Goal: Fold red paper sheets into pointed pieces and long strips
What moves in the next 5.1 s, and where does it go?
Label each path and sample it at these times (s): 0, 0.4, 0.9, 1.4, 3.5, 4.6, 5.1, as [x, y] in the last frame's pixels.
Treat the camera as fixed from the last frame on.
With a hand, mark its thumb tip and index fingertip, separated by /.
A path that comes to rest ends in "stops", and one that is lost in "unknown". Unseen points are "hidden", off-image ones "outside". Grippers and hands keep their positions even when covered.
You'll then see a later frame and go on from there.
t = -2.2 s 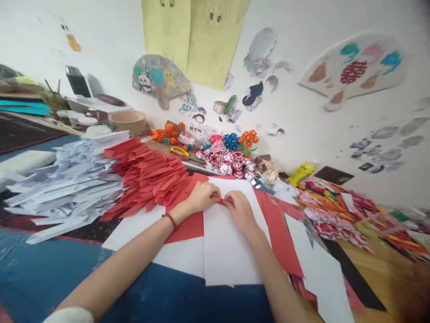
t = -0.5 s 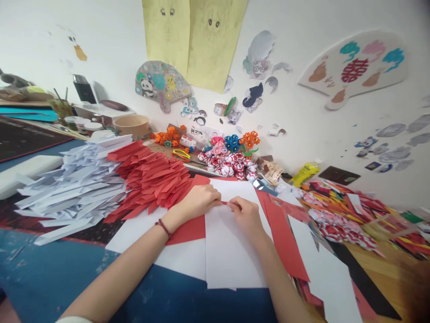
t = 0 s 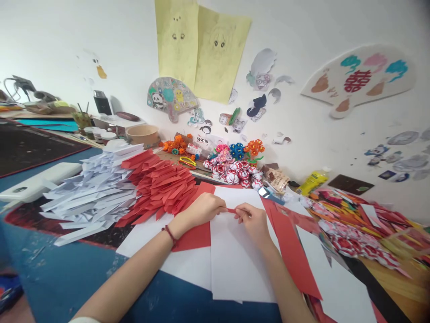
left hand: [225, 209]/[223, 212] [223, 206]/[229, 201] [216, 216]/[215, 215] [219, 220]/[216, 222] unknown
right hand: [238, 209]/[236, 214] [244, 203]/[241, 206] [244, 204]/[239, 206] [241, 203]/[236, 207] [236, 207]/[234, 213] [234, 199]/[232, 202] [242, 192]/[242, 199]

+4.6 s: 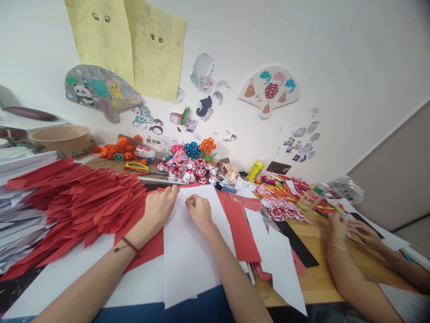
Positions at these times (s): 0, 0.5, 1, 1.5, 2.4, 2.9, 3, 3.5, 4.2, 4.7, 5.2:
small red paper sheet: hidden [189, 197] [189, 196] [192, 193] [188, 201] [188, 201] [187, 201] [186, 205] stops
left hand: [174, 194]/[172, 194] [186, 192]/[183, 190] [183, 200]/[190, 187] [190, 196]/[192, 190] [192, 195]/[191, 196] [192, 194]/[190, 196] [191, 194]/[189, 196] [187, 189]/[186, 191] stops
right hand: [188, 199]/[187, 203] [192, 190]/[193, 198] [191, 191]/[187, 202] [196, 189]/[193, 198] [195, 189]/[193, 196] [195, 189]/[193, 197] [195, 189]/[193, 197] [191, 192]/[190, 200] [189, 194]/[188, 203] stops

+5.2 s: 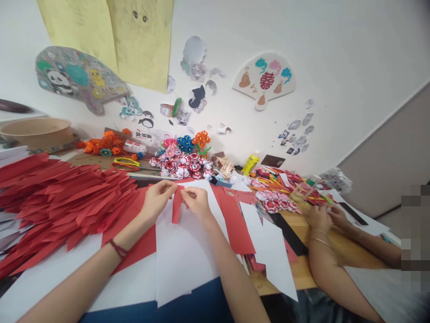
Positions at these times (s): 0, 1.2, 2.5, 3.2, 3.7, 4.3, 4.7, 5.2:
left hand: [178, 186]/[177, 187] [179, 188]/[177, 193] [180, 188]/[176, 194] [182, 190]/[178, 195] [184, 190]/[182, 196] [187, 191]/[187, 196] [188, 195]/[186, 198] [185, 193]/[184, 195]
right hand: [181, 191]/[181, 199] [181, 193]/[183, 201] [182, 194]/[185, 202] [181, 193]/[182, 196] [186, 189]/[188, 195] [190, 187]/[189, 191] [189, 186]/[188, 189] [186, 188]/[186, 192]

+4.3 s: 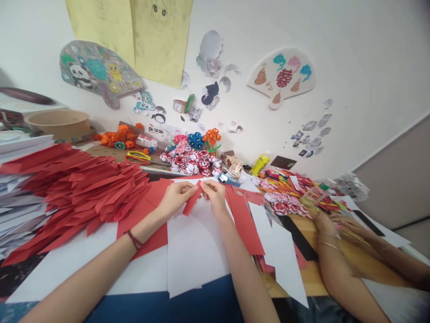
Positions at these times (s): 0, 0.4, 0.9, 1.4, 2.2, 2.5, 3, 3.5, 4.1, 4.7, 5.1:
small red paper sheet: [192, 199] [193, 199] [192, 196] [193, 197] [194, 198] [194, 198] [195, 198] [195, 198] [197, 198] [199, 195] [202, 193]
left hand: [200, 187]/[199, 192] [200, 190]/[197, 194] [197, 189]/[195, 190] [199, 189]/[196, 191] [199, 190]/[196, 191] [200, 190]/[197, 191] [199, 191]/[197, 193] [200, 192]/[198, 198] [202, 196]/[196, 201] stops
right hand: [202, 183]/[200, 187] [201, 182]/[200, 185] [198, 184]/[198, 188] [198, 183]/[198, 188] [199, 183]/[200, 187] [198, 184]/[199, 186] [198, 184]/[200, 187] [201, 183]/[202, 189] [202, 183]/[203, 189] [206, 181]/[207, 188] [210, 179]/[210, 185]

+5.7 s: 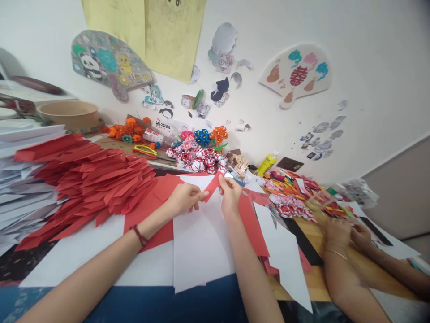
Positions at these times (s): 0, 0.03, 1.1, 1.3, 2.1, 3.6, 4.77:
small red paper sheet: [212, 188] [211, 188] [195, 201] [196, 201] [190, 206] [198, 197] hidden
left hand: [209, 193]/[201, 202] [208, 191]/[200, 201] [198, 182]/[197, 186] [196, 183]/[197, 186] [196, 185]/[196, 190] [202, 187]/[198, 193] [201, 188]/[199, 186]
right hand: [220, 176]/[220, 182] [220, 176]/[220, 183] [202, 184]/[207, 192] [202, 185]/[207, 192] [198, 187]/[201, 194] [207, 181]/[208, 189] unknown

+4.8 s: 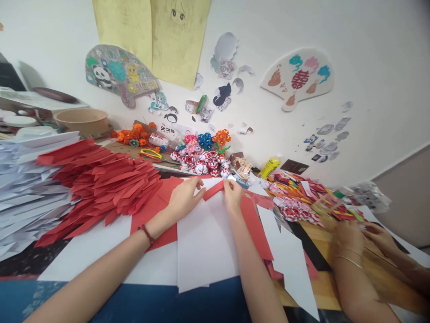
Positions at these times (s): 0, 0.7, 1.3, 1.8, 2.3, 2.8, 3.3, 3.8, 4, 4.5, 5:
small red paper sheet: hidden [206, 188] [204, 193] [204, 194] [205, 193] [204, 195] stops
left hand: [203, 190]/[202, 188] [204, 191]/[206, 186] [200, 182]/[199, 184] [198, 185]/[199, 187] [205, 179]/[203, 182] [205, 181]/[202, 185] [206, 183]/[202, 185] [205, 179]/[203, 184] [204, 180]/[202, 185] [201, 180]/[200, 184] [201, 181]/[202, 184]

